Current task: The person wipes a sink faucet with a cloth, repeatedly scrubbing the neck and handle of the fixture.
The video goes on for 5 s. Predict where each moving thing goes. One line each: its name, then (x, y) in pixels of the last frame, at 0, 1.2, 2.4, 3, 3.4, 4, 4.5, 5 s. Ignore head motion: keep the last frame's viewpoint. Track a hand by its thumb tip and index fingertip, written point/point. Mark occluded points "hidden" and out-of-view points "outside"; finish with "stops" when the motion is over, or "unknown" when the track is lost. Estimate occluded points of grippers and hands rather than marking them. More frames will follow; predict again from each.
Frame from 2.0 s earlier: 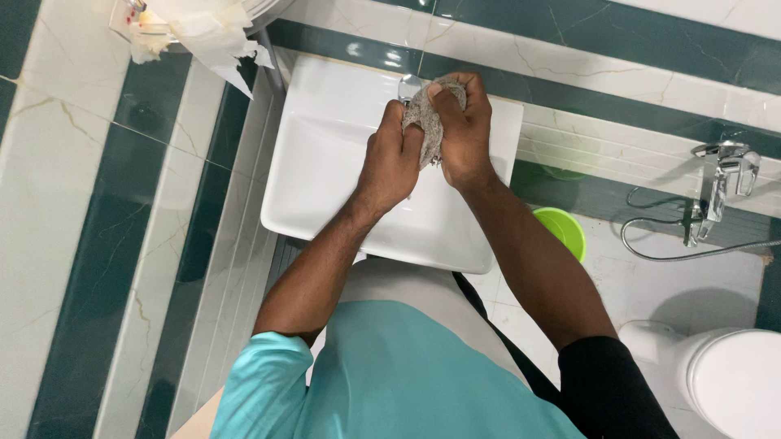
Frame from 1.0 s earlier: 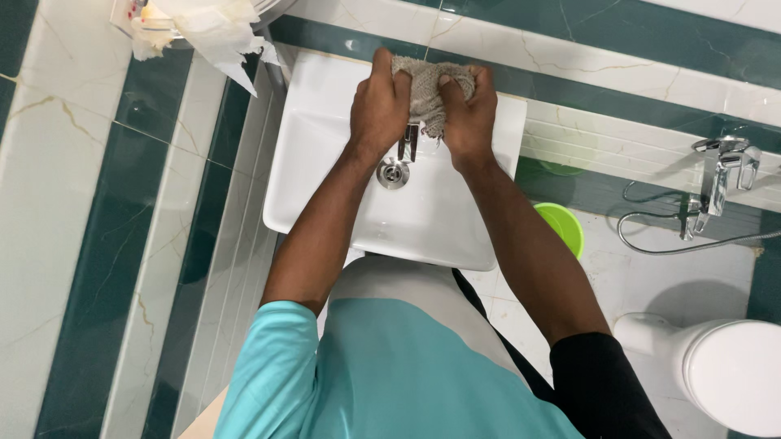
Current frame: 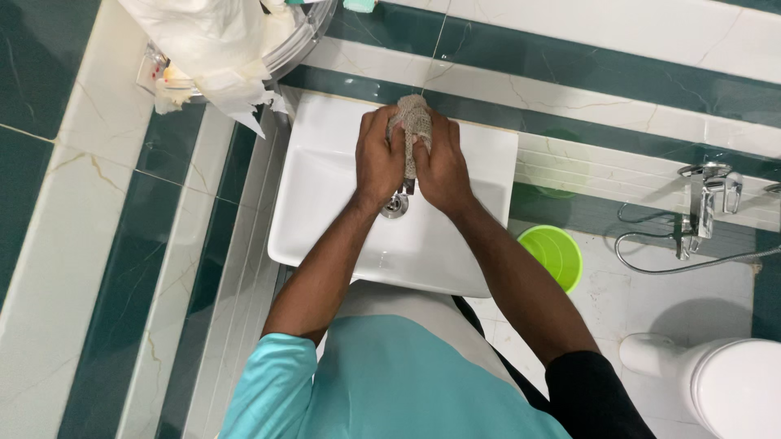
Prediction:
gray-brown woven cloth: (414, 126) (415, 197) (418, 137) (426, 151) (436, 157) (409, 171) (433, 183) (412, 182)
left hand: (397, 127)/(396, 108) (416, 201)/(407, 175) (383, 144)/(376, 127) (374, 164)/(359, 159) (354, 146)/(366, 147) (324, 126)/(323, 122) (372, 155)/(388, 154) (383, 170)/(410, 162)
right hand: (421, 141)/(429, 108) (417, 211)/(416, 187) (459, 158)/(468, 135) (485, 125)/(486, 100) (502, 134)/(500, 100) (510, 145)/(508, 143) (494, 142)/(492, 151) (407, 209)/(412, 171)

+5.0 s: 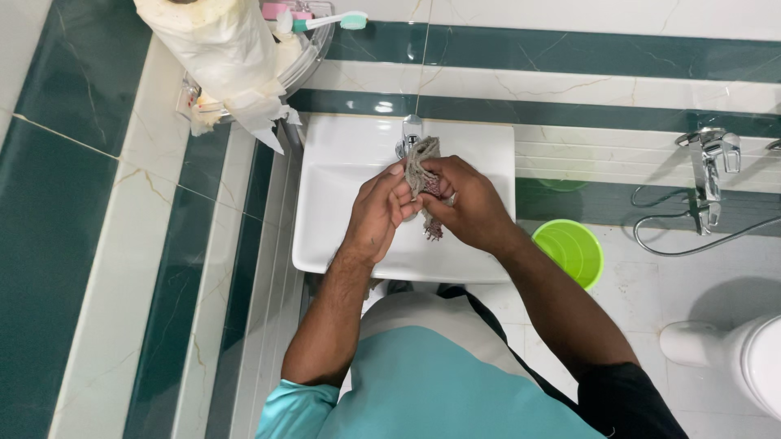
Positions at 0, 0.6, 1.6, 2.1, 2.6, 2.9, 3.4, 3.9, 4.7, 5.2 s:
gray-brown woven cloth: (423, 177) (468, 183) (465, 189) (473, 181) (484, 174) (474, 179) (496, 191) (479, 156) (495, 175) (465, 183)
left hand: (396, 168)/(420, 160) (444, 179)/(464, 171) (465, 192)/(454, 166) (454, 182)/(458, 180) (469, 183)/(473, 180) (458, 197)/(465, 183) (497, 210)/(471, 144) (456, 160)/(448, 169) (502, 210)/(484, 175) (445, 188)/(432, 173)
right hand: (422, 201)/(423, 166) (469, 208)/(468, 172) (470, 191)/(460, 170) (487, 197)/(485, 162) (495, 161)/(485, 157) (488, 201)/(474, 161) (516, 166)/(500, 156) (509, 124)/(498, 124) (525, 148)/(511, 129) (502, 167)/(498, 143)

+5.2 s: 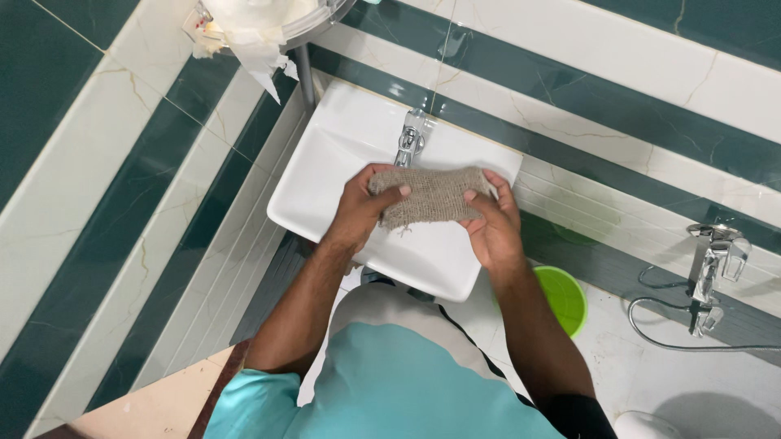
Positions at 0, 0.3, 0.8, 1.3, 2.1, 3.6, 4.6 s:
gray-brown woven cloth: (432, 196) (409, 124) (394, 113) (399, 110) (389, 138) (384, 174) (389, 173)
left hand: (406, 193)/(403, 176) (386, 112)/(373, 88) (403, 123)/(399, 100) (407, 111)/(398, 91) (393, 150)/(385, 123) (297, 160)/(288, 152) (383, 152)/(389, 154)
right hand: (473, 194)/(481, 171) (445, 137)/(461, 118) (388, 125)/(399, 98) (394, 112)/(402, 90) (383, 146)/(391, 120) (395, 165)/(417, 156) (408, 158)/(413, 162)

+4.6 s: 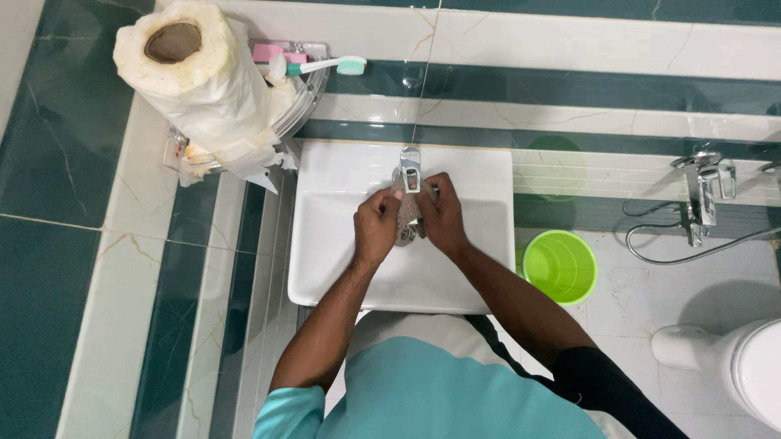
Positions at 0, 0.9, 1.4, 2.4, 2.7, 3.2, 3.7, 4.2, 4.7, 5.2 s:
gray-brown woven cloth: (409, 209) (410, 215) (407, 222) (406, 200) (413, 226) (415, 159) (411, 160) (413, 153) (413, 184) (413, 174)
left hand: (399, 193)/(400, 190) (404, 203)/(398, 185) (404, 209)/(402, 190) (396, 183)/(399, 179) (400, 217)/(396, 226) (404, 169)/(397, 151) (406, 168)/(397, 161) (404, 153)/(405, 146) (411, 206)/(404, 181) (408, 192)/(396, 166)
right hand: (422, 189)/(426, 190) (414, 189)/(423, 185) (413, 195)/(422, 194) (414, 191)/(405, 174) (415, 231)/(421, 223) (414, 170)/(422, 154) (417, 172)/(418, 149) (421, 161)/(416, 151) (424, 217)/(427, 187) (426, 198)/(420, 172)

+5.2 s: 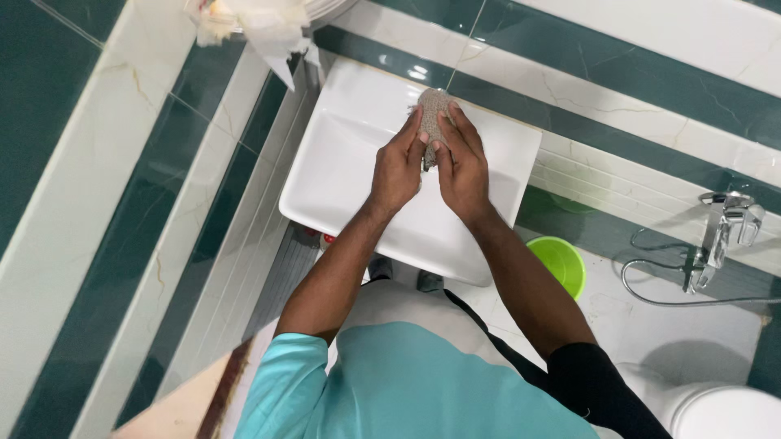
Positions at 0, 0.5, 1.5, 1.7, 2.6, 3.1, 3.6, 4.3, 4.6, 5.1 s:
gray-brown woven cloth: (432, 117) (427, 146) (435, 207) (439, 198) (436, 143) (438, 139) (428, 146) (434, 143) (431, 130) (428, 161)
left hand: (422, 134)/(417, 106) (434, 163)/(414, 140) (426, 173)/(427, 171) (426, 162)/(423, 161) (443, 122)/(428, 118) (440, 116)/(425, 114) (421, 133)/(419, 140) (424, 133)/(420, 140) (427, 117)/(428, 115) (421, 149)/(415, 145)
right hand: (438, 145)/(440, 116) (445, 171)/(437, 144) (447, 200)/(447, 181) (463, 180)/(440, 178) (441, 138)/(434, 116) (450, 118)/(427, 114) (429, 127)/(417, 124) (432, 129)/(420, 127) (433, 110)/(422, 111) (429, 149)/(421, 149)

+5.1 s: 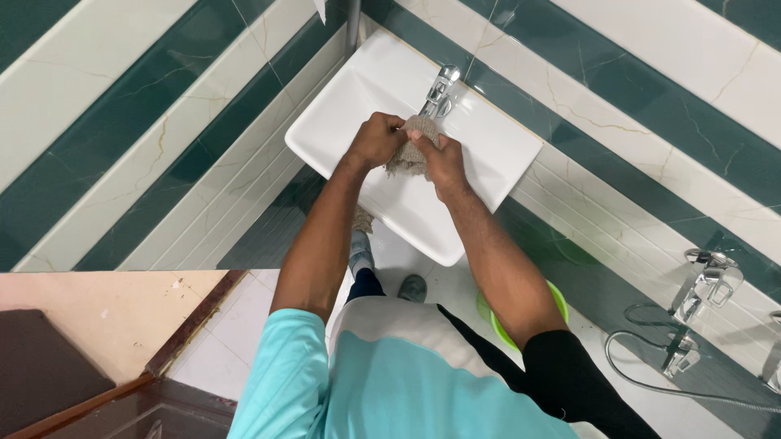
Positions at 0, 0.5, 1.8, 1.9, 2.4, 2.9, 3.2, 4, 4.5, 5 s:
gray-brown woven cloth: (415, 146) (413, 157) (438, 145) (445, 112) (428, 89) (410, 110) (422, 91) (448, 89) (445, 105) (440, 120)
left hand: (410, 131)/(408, 130) (404, 145)/(405, 142) (435, 152)/(437, 124) (436, 122)/(440, 98) (402, 87)/(431, 63) (389, 118)/(411, 90) (397, 94)/(423, 72) (419, 98)/(434, 88) (414, 106)/(424, 96) (422, 104)/(437, 93)
right hand: (417, 132)/(414, 135) (414, 147)/(415, 149) (432, 155)/(431, 160) (446, 133)/(445, 133) (446, 98)/(431, 77) (429, 120)/(417, 88) (441, 108)/(426, 69) (448, 115)/(443, 87) (447, 114)/(439, 103) (436, 135)/(439, 125)

